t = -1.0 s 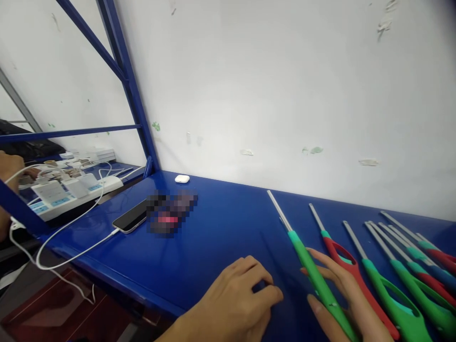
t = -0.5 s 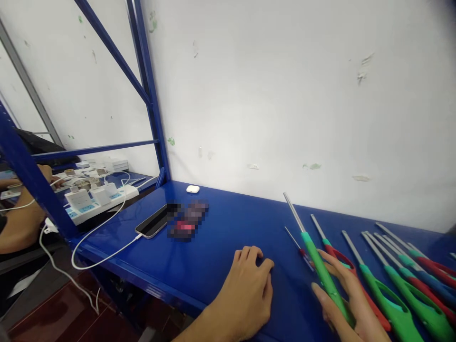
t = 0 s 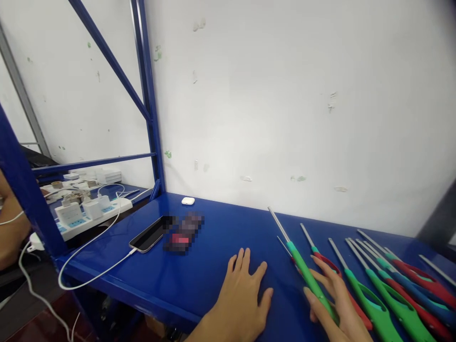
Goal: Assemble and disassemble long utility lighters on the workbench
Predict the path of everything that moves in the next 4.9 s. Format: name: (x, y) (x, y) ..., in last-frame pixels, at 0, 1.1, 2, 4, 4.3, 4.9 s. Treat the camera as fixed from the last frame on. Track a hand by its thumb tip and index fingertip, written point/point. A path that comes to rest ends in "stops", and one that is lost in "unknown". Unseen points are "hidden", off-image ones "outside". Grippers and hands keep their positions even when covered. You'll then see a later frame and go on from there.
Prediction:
green utility lighter: (304, 269) (301, 270) (304, 267) (260, 271) (259, 265) (255, 253)
left hand: (271, 291)/(267, 263) (265, 284)/(266, 262) (265, 285)/(266, 261) (275, 292)/(275, 269) (258, 269)/(264, 255) (261, 282)/(269, 266)
right hand: (306, 284)/(315, 260) (308, 284)/(310, 262) (310, 280)/(319, 263) (299, 300)/(286, 269) (312, 297)/(292, 275) (304, 291)/(290, 280)

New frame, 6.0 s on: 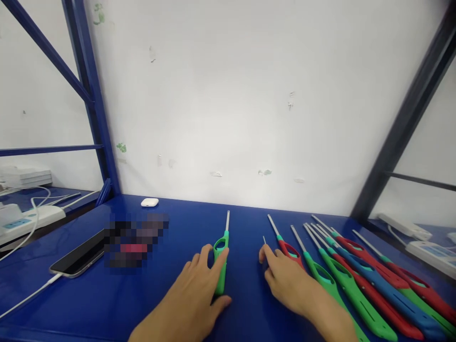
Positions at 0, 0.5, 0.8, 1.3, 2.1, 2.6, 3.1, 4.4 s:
green utility lighter: (222, 255) (218, 254) (231, 258) (235, 259) (238, 274) (231, 280) (226, 287) (221, 285)
small purple-handled screwdriver: (266, 249) (257, 252) (258, 254) (255, 238) (269, 232) (276, 227) (277, 231) (270, 239)
left hand: (222, 296)/(229, 251) (204, 286)/(216, 254) (226, 294)/(243, 277) (223, 276)/(245, 258) (223, 285)/(255, 283) (237, 292)/(252, 298) (236, 295)/(258, 301) (236, 291)/(248, 279)
right hand: (259, 270)/(262, 262) (258, 262)/(249, 259) (272, 261)/(249, 252) (256, 242)/(251, 239) (259, 233)/(256, 227) (267, 225)/(269, 232) (267, 229)/(266, 230) (266, 243)/(264, 240)

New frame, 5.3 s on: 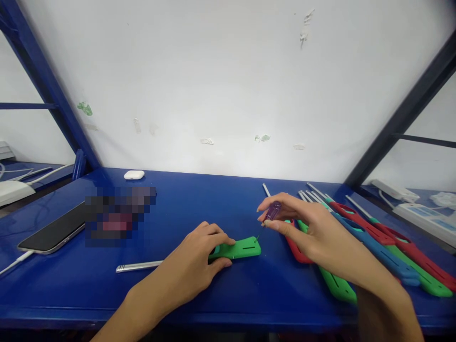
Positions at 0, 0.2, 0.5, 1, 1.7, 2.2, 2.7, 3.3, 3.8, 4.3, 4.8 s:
small purple-handled screwdriver: (268, 218) (258, 214) (264, 217) (264, 218) (263, 219) (265, 215) (264, 220) (267, 218) (267, 215) (264, 214) (265, 212)
right hand: (265, 220)/(258, 217) (257, 215)/(249, 193) (258, 203)/(260, 204) (267, 205)/(258, 206) (261, 206)/(256, 205) (265, 208)/(257, 202) (263, 210)/(253, 206) (264, 207)/(263, 207) (264, 205)/(265, 200) (264, 203)/(258, 192) (267, 199)/(259, 189)

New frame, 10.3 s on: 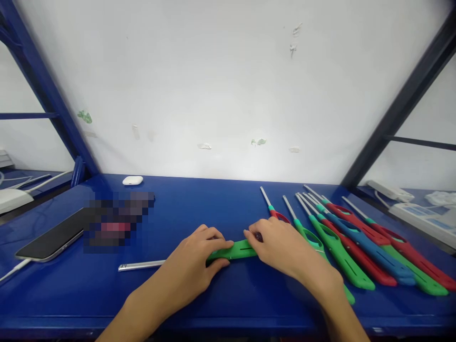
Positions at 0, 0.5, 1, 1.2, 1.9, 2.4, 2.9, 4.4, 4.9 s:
green utility lighter: (211, 255) (211, 253) (213, 253) (212, 253) (215, 255) (213, 256) (208, 256) (230, 248) (229, 253)
small purple-handled screwdriver: (258, 236) (293, 244) (298, 254) (300, 254) hidden hidden (247, 202) (255, 219) (255, 219)
left hand: (224, 258)/(237, 245) (225, 257)/(238, 243) (225, 258)/(236, 245) (225, 258)/(236, 244) (228, 260)/(239, 252) (232, 265)/(241, 251) (207, 269)/(216, 240) (205, 248)/(213, 256) (205, 256)/(208, 270)
right hand: (246, 230)/(259, 247) (249, 231)/(256, 246) (257, 235)/(252, 238) (255, 233)/(257, 240) (232, 222)/(237, 232) (168, 213)/(172, 204) (228, 200)/(241, 206) (250, 257)/(244, 250) (250, 262)/(244, 253)

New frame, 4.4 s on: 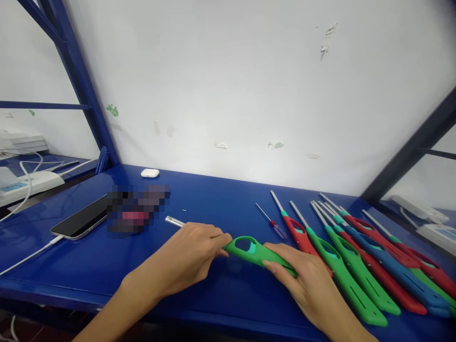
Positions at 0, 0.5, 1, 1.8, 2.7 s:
green utility lighter: (244, 249) (243, 254) (245, 255) (247, 257) (243, 260)
left hand: (218, 246)/(226, 254) (218, 253)/(221, 267) (216, 252)/(235, 233) (229, 254)/(241, 264) (224, 231)/(229, 234)
right hand: (264, 260)/(257, 253) (264, 265)/(256, 256) (268, 264)/(262, 251) (267, 267)/(261, 255) (277, 249)/(273, 226)

